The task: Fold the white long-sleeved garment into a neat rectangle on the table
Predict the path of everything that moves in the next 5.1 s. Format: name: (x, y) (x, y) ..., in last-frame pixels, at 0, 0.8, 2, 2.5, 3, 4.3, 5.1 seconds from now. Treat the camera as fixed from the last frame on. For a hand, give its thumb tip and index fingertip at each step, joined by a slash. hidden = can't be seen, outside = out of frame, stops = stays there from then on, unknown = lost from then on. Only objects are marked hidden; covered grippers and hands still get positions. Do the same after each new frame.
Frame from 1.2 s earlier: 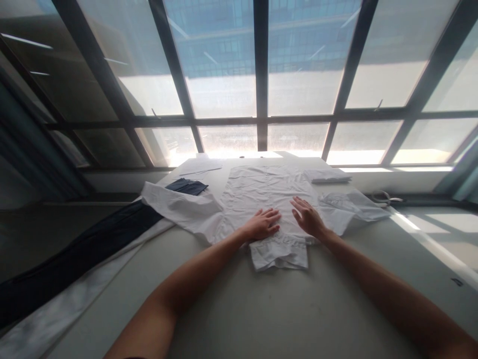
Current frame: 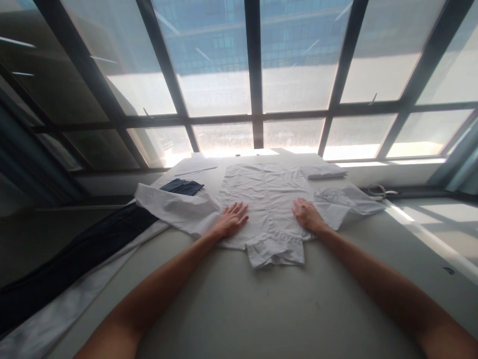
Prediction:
left hand: (248, 217)/(249, 206) (251, 217)/(250, 206) (267, 226)/(268, 210) (245, 211)/(244, 203) (257, 220)/(257, 209) (273, 208)/(270, 200) (270, 208)/(271, 199)
right hand: (293, 208)/(294, 201) (290, 206)/(289, 199) (297, 206)/(298, 200) (297, 206)/(298, 200) (290, 206)/(288, 197) (287, 217)/(286, 207) (270, 205)/(267, 199)

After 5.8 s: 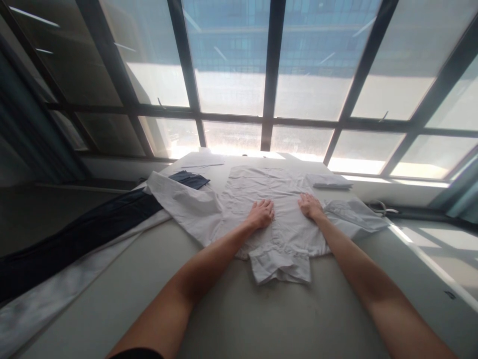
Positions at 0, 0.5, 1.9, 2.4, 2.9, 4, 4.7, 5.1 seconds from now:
white long-sleeved shirt: (270, 208) (270, 209) (269, 208) (269, 209) (270, 210) (272, 225) stops
left hand: (274, 211)/(275, 204) (274, 211)/(274, 203) (243, 197)/(237, 191) (271, 211)/(273, 203) (273, 213)/(272, 203) (273, 212)/(275, 201) stops
right hand: (299, 200)/(302, 195) (293, 203)/(295, 198) (301, 202)/(304, 198) (301, 202)/(303, 198) (300, 203)/(303, 198) (268, 205)/(266, 199) (297, 198)/(299, 192) (274, 205)/(272, 197)

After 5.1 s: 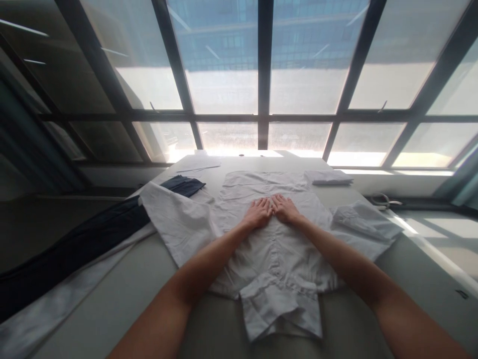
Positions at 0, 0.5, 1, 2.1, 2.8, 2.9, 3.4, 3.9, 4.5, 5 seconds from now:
white long-sleeved shirt: (270, 228) (271, 228) (271, 229) (270, 237) stops
left hand: (273, 210)/(272, 201) (236, 199)/(234, 193) (266, 206)/(267, 199) (238, 189)/(237, 184) (253, 182)/(253, 177) (250, 180)/(249, 176) (266, 185)/(267, 178) (241, 179)/(239, 175) (241, 180)/(238, 175) (263, 187)/(263, 181)
right hand: (272, 206)/(270, 197) (297, 199)/(299, 192) (281, 202)/(280, 195) (296, 191)/(298, 186) (281, 183)/(282, 179) (285, 182)/(286, 177) (263, 181)/(262, 178) (281, 179)/(283, 175) (290, 179)/(296, 175) (264, 187)/(265, 181)

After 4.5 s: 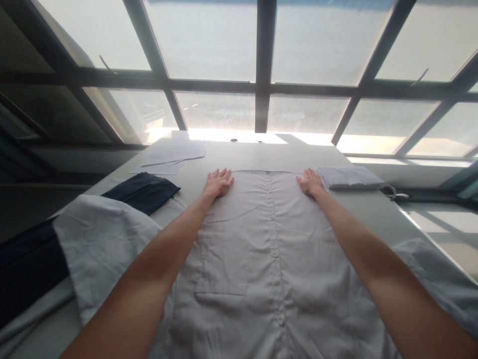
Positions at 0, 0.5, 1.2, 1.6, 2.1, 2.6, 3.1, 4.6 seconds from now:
white long-sleeved shirt: (273, 259) (273, 261) (276, 263) (277, 265) (277, 269) (277, 264) (277, 270) (285, 300)
left hand: (234, 179)/(230, 171) (263, 192)/(263, 182) (235, 195)/(230, 186) (235, 196)/(231, 187) (272, 209)/(265, 197) (282, 220)/(276, 203) (280, 219)/(274, 202) (332, 280)/(326, 268)
right hand: (298, 177)/(306, 171) (266, 192)/(267, 182) (289, 199)/(291, 190) (305, 197)/(306, 189) unknown

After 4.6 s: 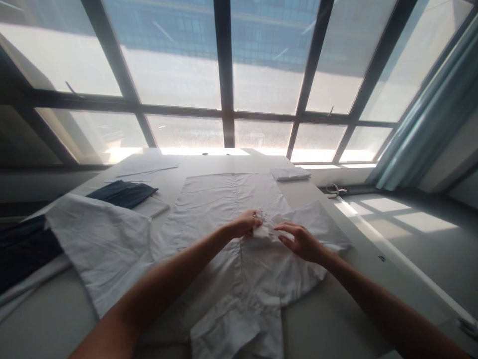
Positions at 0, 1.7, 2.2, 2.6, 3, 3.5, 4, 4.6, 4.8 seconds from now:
right hand: (280, 238)/(272, 231) (298, 218)/(291, 214) (290, 212)/(285, 210) (291, 212)/(285, 209) (290, 212)/(284, 208) (290, 211)/(285, 207) (291, 210)/(290, 211) (293, 210)/(288, 205) (294, 210)/(290, 204)

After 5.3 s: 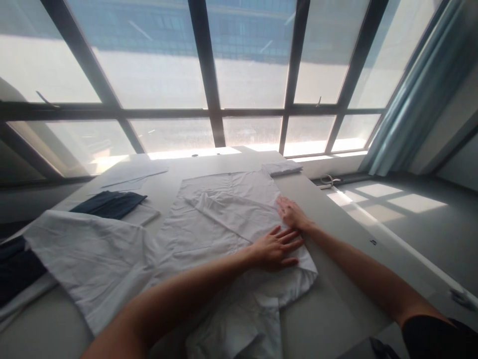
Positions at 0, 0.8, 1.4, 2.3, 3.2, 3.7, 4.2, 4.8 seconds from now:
white long-sleeved shirt: (230, 244) (224, 242) (221, 241) (225, 239) stops
left hand: (298, 263)/(304, 240) (280, 245)/(287, 232) (290, 286)/(307, 268) (226, 203)/(223, 194) (251, 214)/(256, 204) stops
right hand: (277, 208)/(274, 200) (280, 193)/(276, 191) (274, 203)/(271, 196) (273, 210)/(271, 204) (252, 224)/(256, 209) (268, 213)/(271, 200) (262, 192)/(263, 185) (249, 175)/(254, 170)

